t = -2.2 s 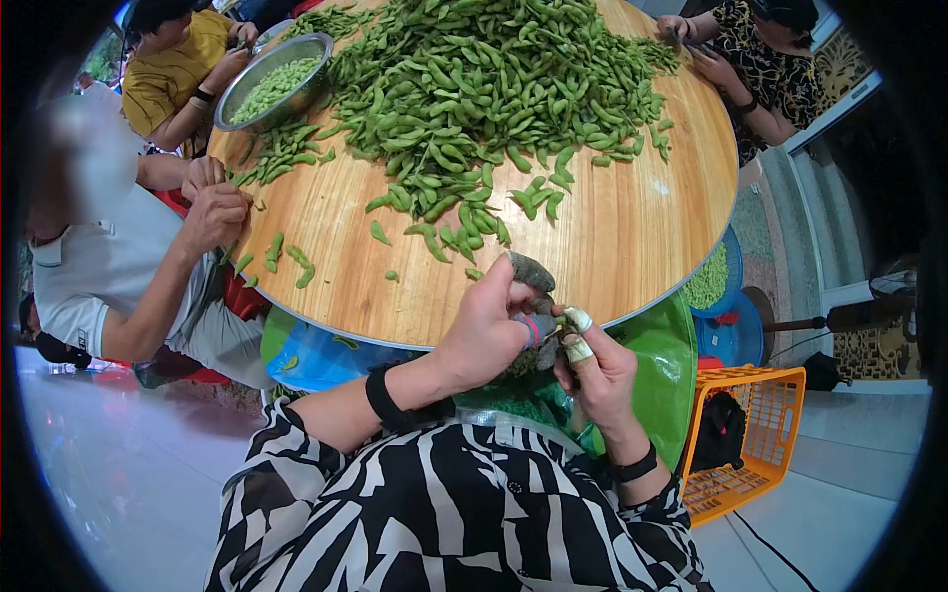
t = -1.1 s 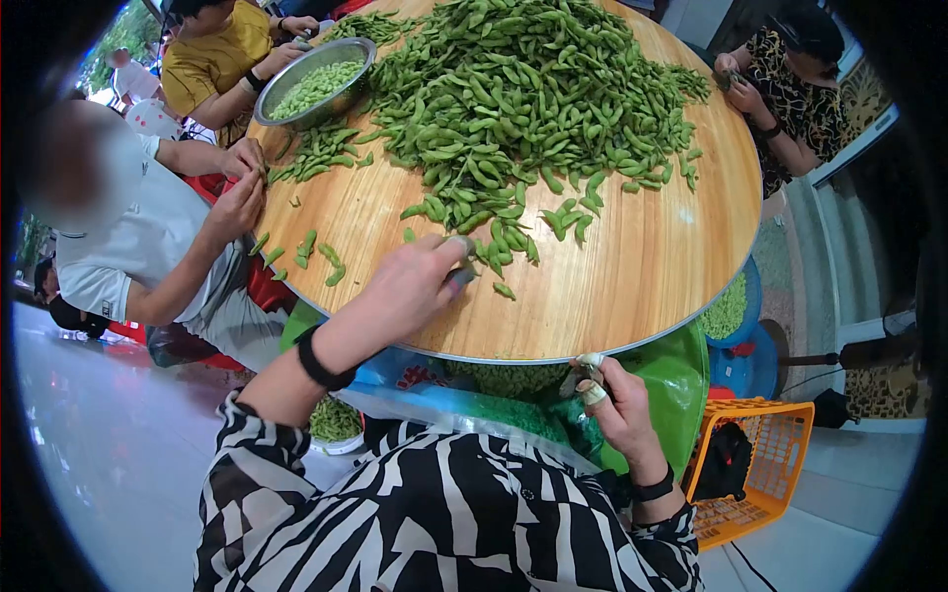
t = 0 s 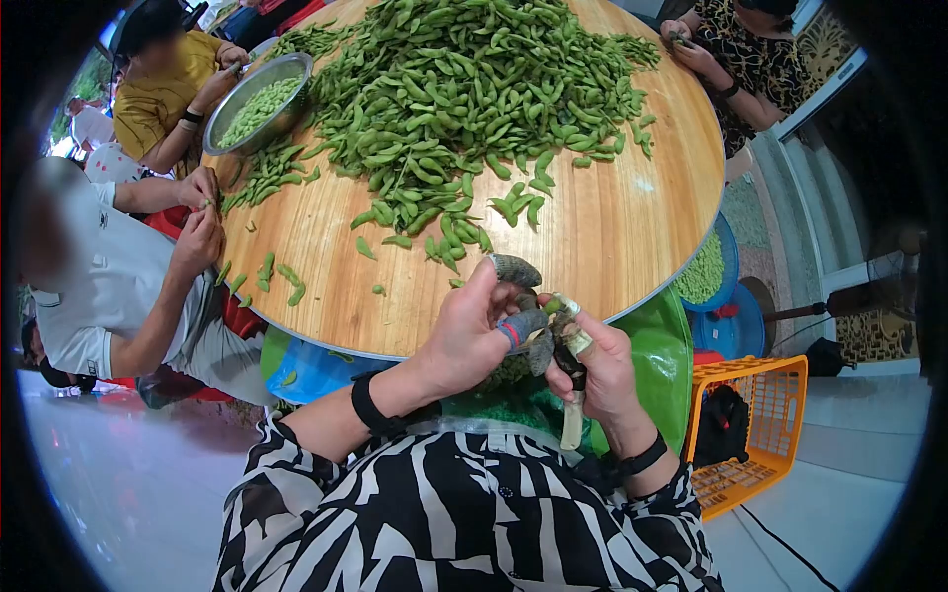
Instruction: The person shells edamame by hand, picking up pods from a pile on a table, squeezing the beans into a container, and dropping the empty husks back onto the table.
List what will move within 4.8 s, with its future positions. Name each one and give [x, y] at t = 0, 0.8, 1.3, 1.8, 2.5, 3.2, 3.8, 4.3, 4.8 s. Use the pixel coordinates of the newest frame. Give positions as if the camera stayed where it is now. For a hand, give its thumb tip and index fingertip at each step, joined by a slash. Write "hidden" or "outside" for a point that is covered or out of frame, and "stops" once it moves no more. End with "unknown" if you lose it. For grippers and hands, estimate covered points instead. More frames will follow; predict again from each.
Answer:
small knife with pale handle and black tape: [572, 371] [665, 368] [580, 334] [553, 367] [571, 362] [552, 399] [552, 371] [555, 376] [559, 378]
green edamame pod: [550, 306] [586, 271] [488, 247] [521, 307] [539, 346] hidden hidden hidden hidden
green edamame pod: hidden hidden hidden hidden hidden [394, 242] [426, 254] [538, 311] [539, 320]
left hand: [537, 323]/[530, 281] [555, 332]/[536, 261] [477, 273]/[463, 232] [507, 325]/[512, 298] [523, 354]/[533, 347] [302, 403]/[298, 393] [415, 268]/[420, 257] [528, 318]/[533, 307] [523, 319]/[531, 317]
right hand: [576, 327]/[542, 303] [656, 273]/[582, 250] [545, 265]/[483, 249] [549, 318]/[516, 295] [541, 362]/[549, 338] [545, 406]/[545, 390] [557, 357]/[532, 329] [557, 331]/[535, 296] [554, 340]/[537, 307]

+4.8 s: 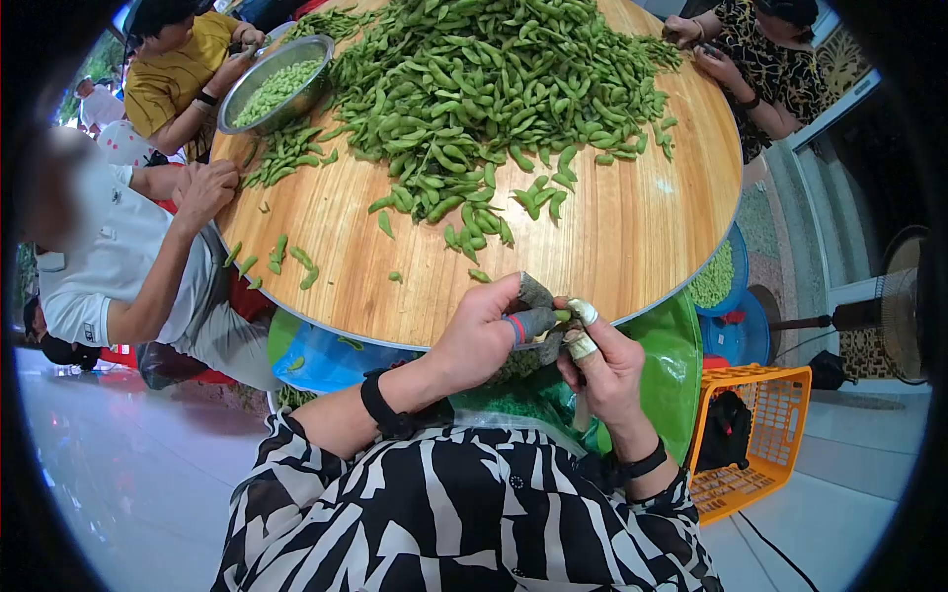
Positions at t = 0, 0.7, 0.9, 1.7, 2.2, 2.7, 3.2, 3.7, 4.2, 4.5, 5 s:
small knife with pale handle and black tape: [578, 374] [575, 384] [570, 373] [580, 380] [581, 382] [584, 376] [590, 379] [600, 377] [596, 377] [614, 346] [598, 357]
green edamame pod: [560, 315] [548, 369] [545, 358] hidden hidden hidden hidden hidden hidden hidden hidden
green edamame pod: hidden hidden hidden hidden hidden [569, 298] [579, 306] [592, 315] [590, 311] [580, 323] [571, 352]
small bunch of edamame pods: [477, 231] [477, 231] [477, 231] [477, 231] [474, 252] stops
left hand: [545, 314]/[552, 311] [529, 365]/[534, 367] [527, 365]/[531, 368] [349, 323]/[355, 306] [440, 237]/[445, 220] [552, 306]/[552, 305] [561, 317]/[564, 300] [569, 331]/[576, 309] [563, 334]/[567, 317] [558, 339]/[569, 315] [551, 370]/[553, 352]
right hand: [574, 336]/[559, 302] [561, 387]/[553, 358] [553, 381]/[556, 359] [572, 367]/[563, 352] [587, 345]/[560, 331] [590, 333]/[564, 293] [593, 336]/[567, 297] [602, 333]/[574, 301] [599, 336]/[572, 308] [593, 341]/[607, 316] [574, 364]/[581, 346]

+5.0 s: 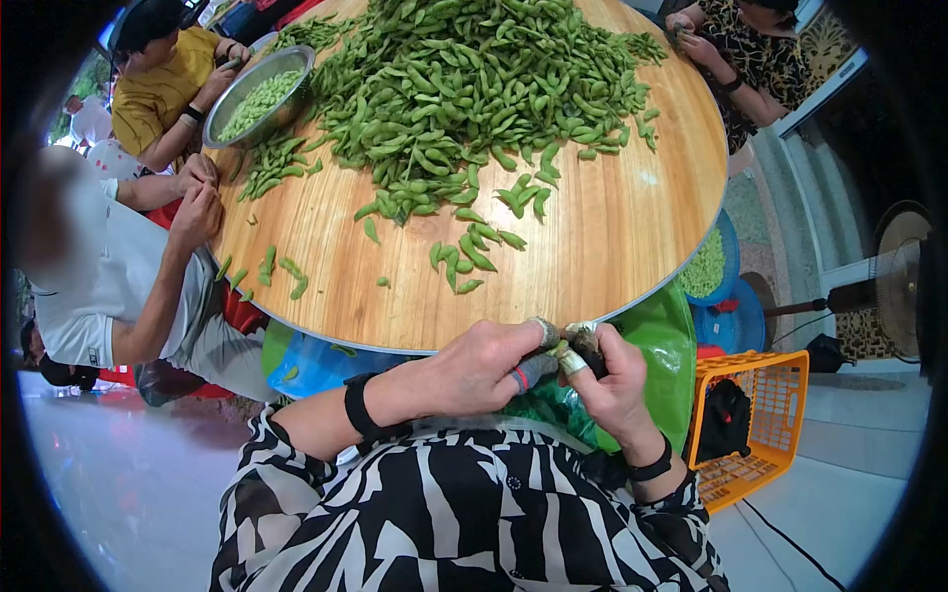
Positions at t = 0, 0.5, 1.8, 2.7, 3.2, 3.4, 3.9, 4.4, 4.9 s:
small knife with pale handle and black tape: [588, 352] [590, 353] [575, 364] [576, 387] [578, 395] [576, 392] [568, 383] [568, 375] [587, 351]
green edamame pod: hidden hidden [535, 319] [553, 329] [555, 346] [554, 339] [542, 323] [550, 323] [553, 353]
left hand: [541, 367]/[542, 349] [539, 380]/[540, 361] [543, 345]/[553, 327] [541, 343]/[547, 325] [538, 348]/[546, 337] [539, 349]/[544, 342] [522, 342]/[534, 320] [525, 332]/[535, 340] [528, 358]/[534, 351]
right hand: [564, 361]/[570, 342] [570, 362]/[581, 346] [567, 351]/[559, 328] [570, 352]/[544, 320] [573, 358]/[538, 335] [574, 355]/[540, 330] [562, 342]/[534, 312] [559, 347]/[548, 319] [558, 355]/[567, 340]

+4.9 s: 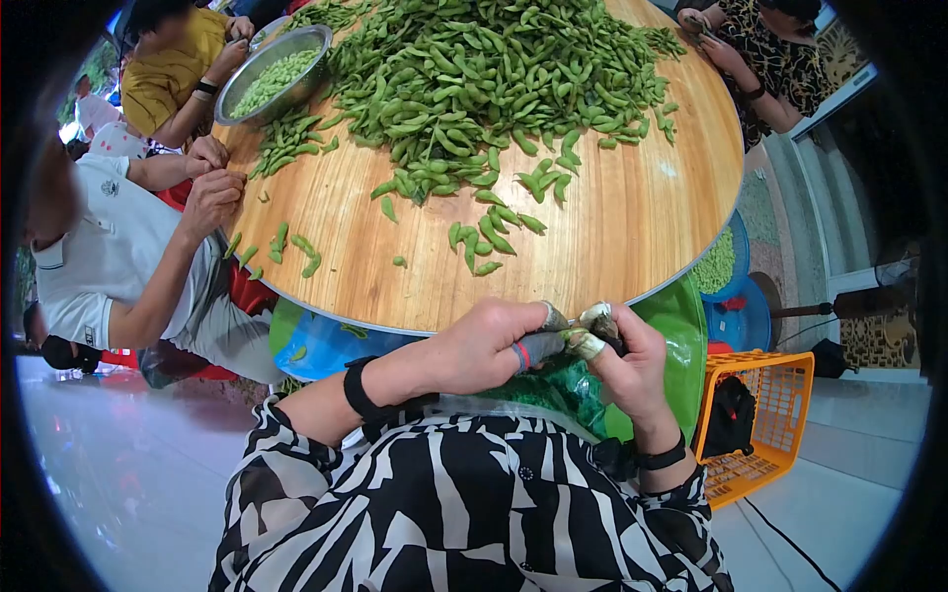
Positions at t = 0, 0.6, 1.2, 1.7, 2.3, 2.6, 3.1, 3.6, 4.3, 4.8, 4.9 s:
small knife with pale handle and black tape: [607, 337] [589, 348] [589, 354] [590, 339] [585, 338] [572, 350] [589, 356] [602, 343] [572, 350] [564, 345] [563, 346]
green edamame pod: [573, 337] [561, 350] [576, 318] [542, 311] [545, 335] [541, 329] [564, 336] [564, 330] [553, 311] [545, 314] [546, 315]
left hand: [548, 342]/[554, 335] [525, 359]/[530, 349] [532, 336]/[558, 299] [550, 323]/[559, 311] [541, 314]/[550, 315] [536, 336]/[545, 330] [541, 345]/[557, 333] [549, 336]/[565, 325] [541, 310]/[549, 303] [540, 302]/[550, 294] [542, 298]/[551, 292]
right hand: [579, 340]/[587, 325] [572, 359]/[573, 346] [583, 322]/[572, 324] [567, 338]/[575, 332] [563, 342]/[587, 332] [560, 361]/[575, 337] [574, 365]/[589, 349] [578, 342]/[583, 340] [574, 343]/[569, 301] [567, 337]/[558, 291] [567, 333]/[560, 287]

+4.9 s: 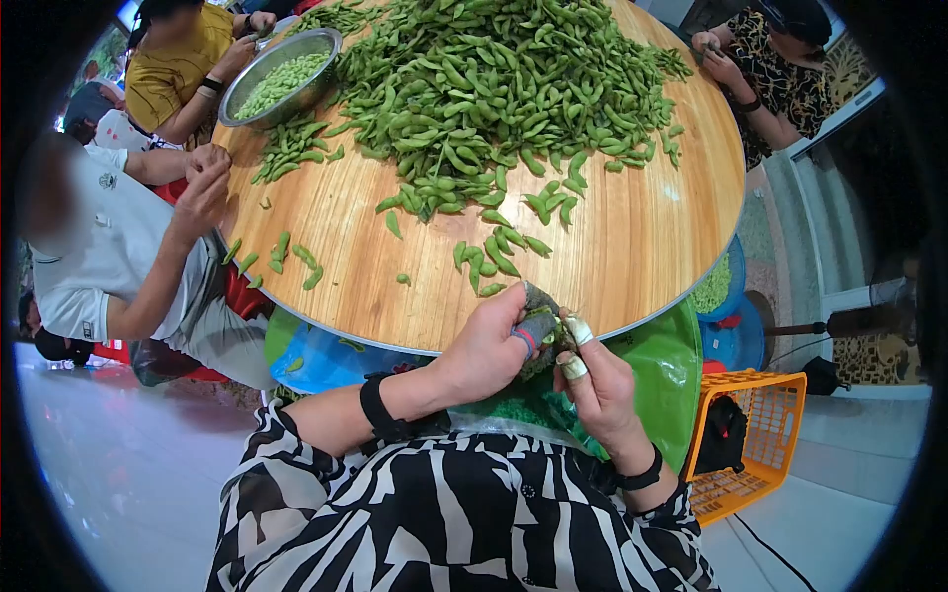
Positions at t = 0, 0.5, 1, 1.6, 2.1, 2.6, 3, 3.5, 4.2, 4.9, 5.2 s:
small knife with pale handle and black tape: [566, 370] [568, 358] [579, 344] [591, 367] [583, 381] [566, 386] [586, 363] [587, 365] [589, 367] [610, 353] [619, 377]
small bunch of edamame pods: [487, 258] [487, 258] [487, 258] [487, 258] [487, 258] [487, 258] [497, 251] [504, 252] [459, 263] stops
green edamame pod: hidden hidden hidden hidden hidden hidden hidden hidden [572, 302] [591, 348] [587, 347]
left hand: [547, 322]/[555, 316] [544, 326]/[549, 315] [548, 323]/[549, 319] [281, 407]/[276, 398] [325, 416]/[333, 407] [365, 408]/[381, 384] [475, 297]/[474, 284] [501, 267]/[503, 249] [559, 315]/[555, 276] [580, 348]/[586, 322] [584, 364]/[599, 327]
right hand: [570, 358]/[564, 312] [574, 348]/[564, 310] [560, 349]/[564, 333] [590, 345]/[576, 336] [582, 355]/[561, 338] [561, 361]/[544, 343] [597, 326]/[569, 312] [589, 329]/[567, 301] [594, 328]/[569, 293] [593, 357]/[590, 334] [611, 349]/[604, 337]

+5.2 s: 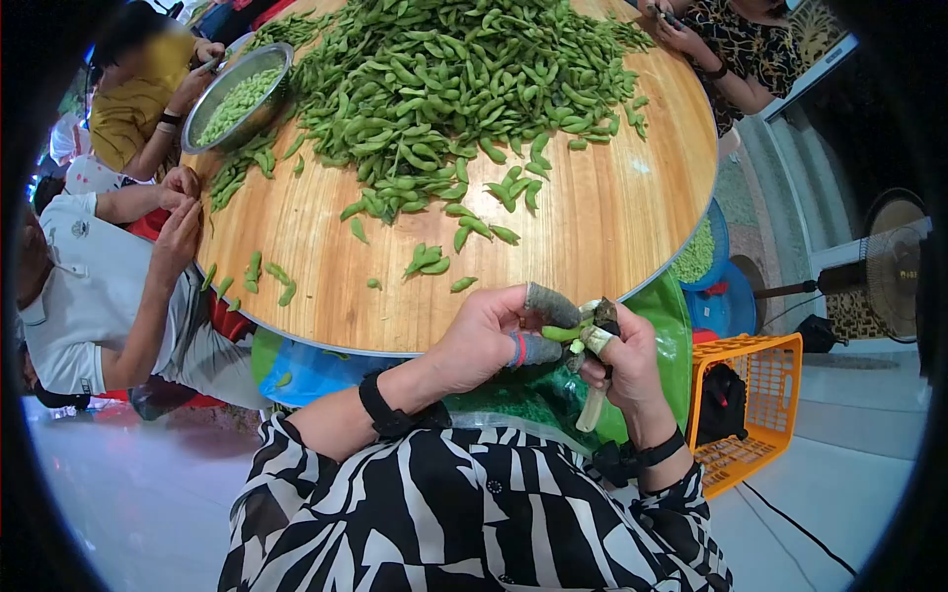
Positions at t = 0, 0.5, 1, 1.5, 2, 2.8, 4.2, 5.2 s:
small knife with pale handle and black tape: [600, 360] [597, 363] [578, 379] [572, 365] [579, 358] [586, 363] [781, 363] [566, 371]
green edamame pod: hidden [551, 313] [557, 317] [554, 321] [554, 349] hidden hidden hidden
green edamame pod: hidden hidden hidden hidden hidden hidden [521, 310] [549, 314]
left hand: [560, 351]/[573, 311] [545, 326]/[555, 311] [545, 320]/[559, 307] [535, 314]/[548, 312] [540, 338]/[546, 342] [323, 399]/[317, 377] [505, 316]/[518, 303] [531, 321]/[543, 308]
right hand: [589, 333]/[580, 320] [597, 332]/[577, 307] [577, 341]/[554, 305] [565, 344]/[552, 307] [563, 353]/[558, 326] [586, 354]/[573, 326] [831, 336]/[803, 246] [572, 334]/[545, 297]

